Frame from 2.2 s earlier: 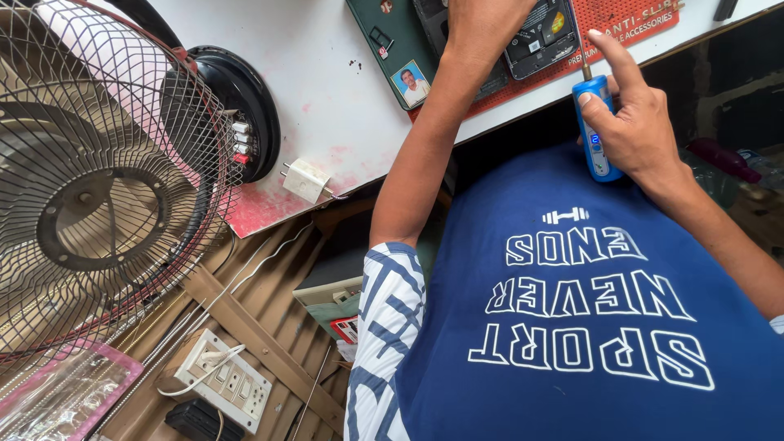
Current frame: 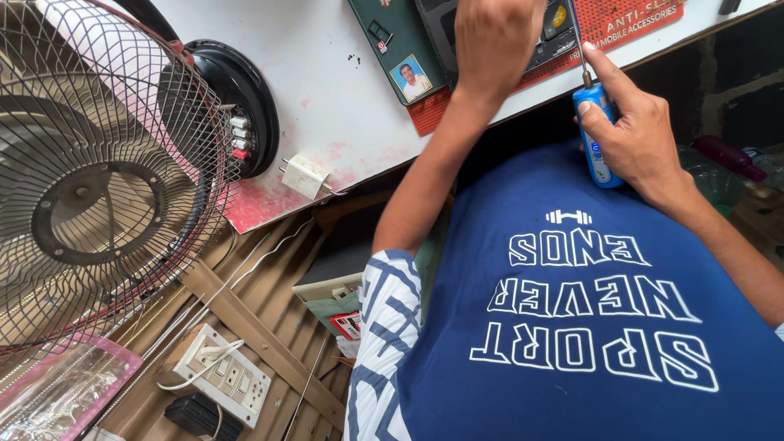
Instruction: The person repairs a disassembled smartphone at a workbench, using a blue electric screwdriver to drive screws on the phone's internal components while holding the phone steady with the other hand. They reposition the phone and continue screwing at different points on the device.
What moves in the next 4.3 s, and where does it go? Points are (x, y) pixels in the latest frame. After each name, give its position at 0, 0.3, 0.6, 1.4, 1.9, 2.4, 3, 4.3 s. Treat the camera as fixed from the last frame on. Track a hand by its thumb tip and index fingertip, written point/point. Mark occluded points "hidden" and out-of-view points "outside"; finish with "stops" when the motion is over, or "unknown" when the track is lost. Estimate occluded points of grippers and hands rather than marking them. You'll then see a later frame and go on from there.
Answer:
disassembled black smartphone: (549, 27) (506, 11) (506, 14) (508, 17) (507, 14) (507, 20) (508, 23) (511, 16)
left hand: outside/(533, 4) (580, 24)/outside (576, 34)/(565, 2) (590, 29)/(563, 5) (592, 27)/(567, 0) (593, 30)/(568, 5) (591, 30)/(567, 5) (592, 31)/outside

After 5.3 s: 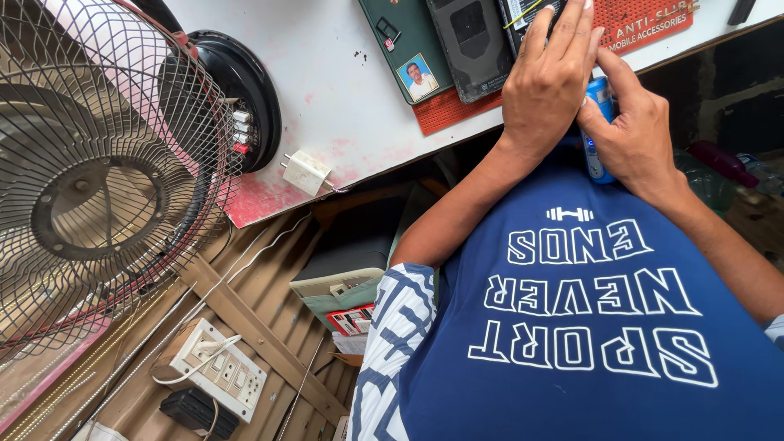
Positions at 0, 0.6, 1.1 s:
blue electric screwdriver: (598, 130) (684, 51) outside
disassembled black smartphone: (523, 17) (562, 18) (575, 9)
left hand: (598, 34)/outside (558, 14)/outside outside
right hand: (578, 99)/(595, 51) (661, 60)/(695, 24) outside

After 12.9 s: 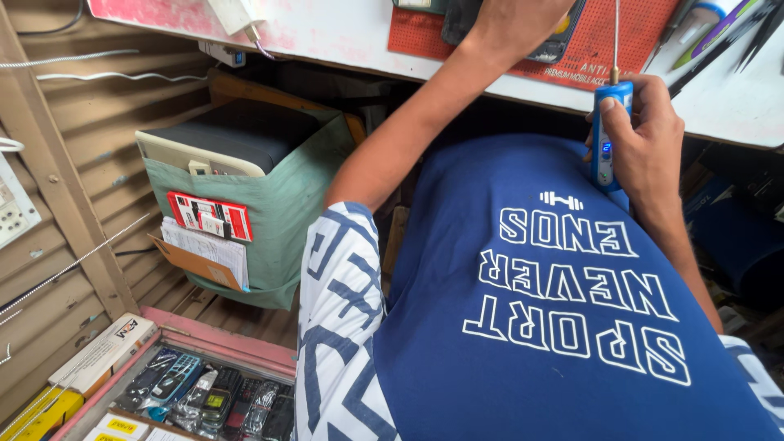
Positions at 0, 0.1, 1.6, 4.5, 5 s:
blue electric screwdriver: (610, 135) (613, 128) (579, 172) (756, 111) (750, 119)
right hand: (607, 100)/(613, 89) (615, 96)/(622, 80) outside outside/(778, 39) (782, 91)/(767, 48)

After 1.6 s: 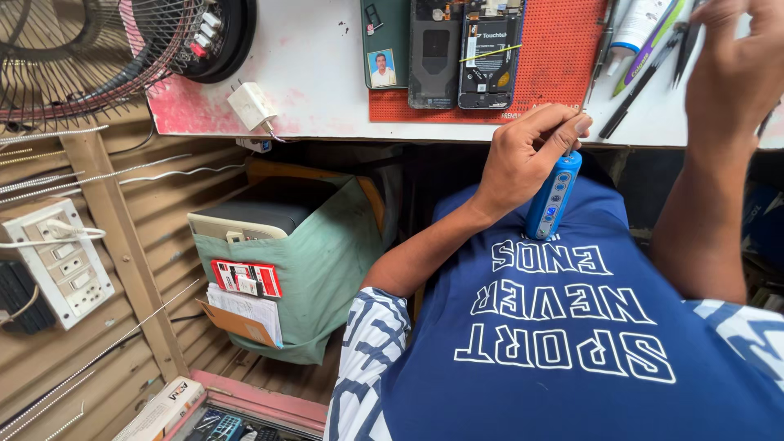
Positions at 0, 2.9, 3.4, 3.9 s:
blue electric screwdriver: (552, 196) (716, 117) (712, 125) (669, 130)
right hand: (727, 3)/(705, 18) (736, 89)/(714, 55) (729, 97)/(706, 63) (676, 102)/(651, 71)

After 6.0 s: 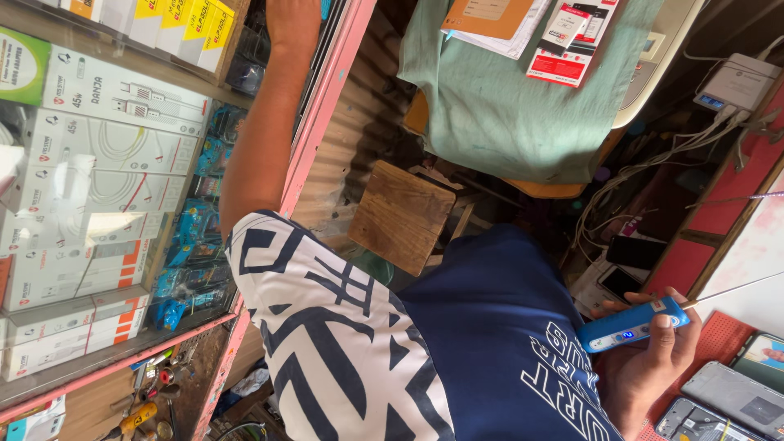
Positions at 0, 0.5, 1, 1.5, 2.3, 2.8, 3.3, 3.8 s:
blue electric screwdriver: (631, 325) (628, 332) (623, 347) (584, 384) outside (537, 439) outside (626, 438)
right hand: (661, 315)/(668, 296) (658, 327)/(667, 307) (654, 341)/(668, 319) (600, 384)/(622, 363) outside outside outside (612, 430)/outside

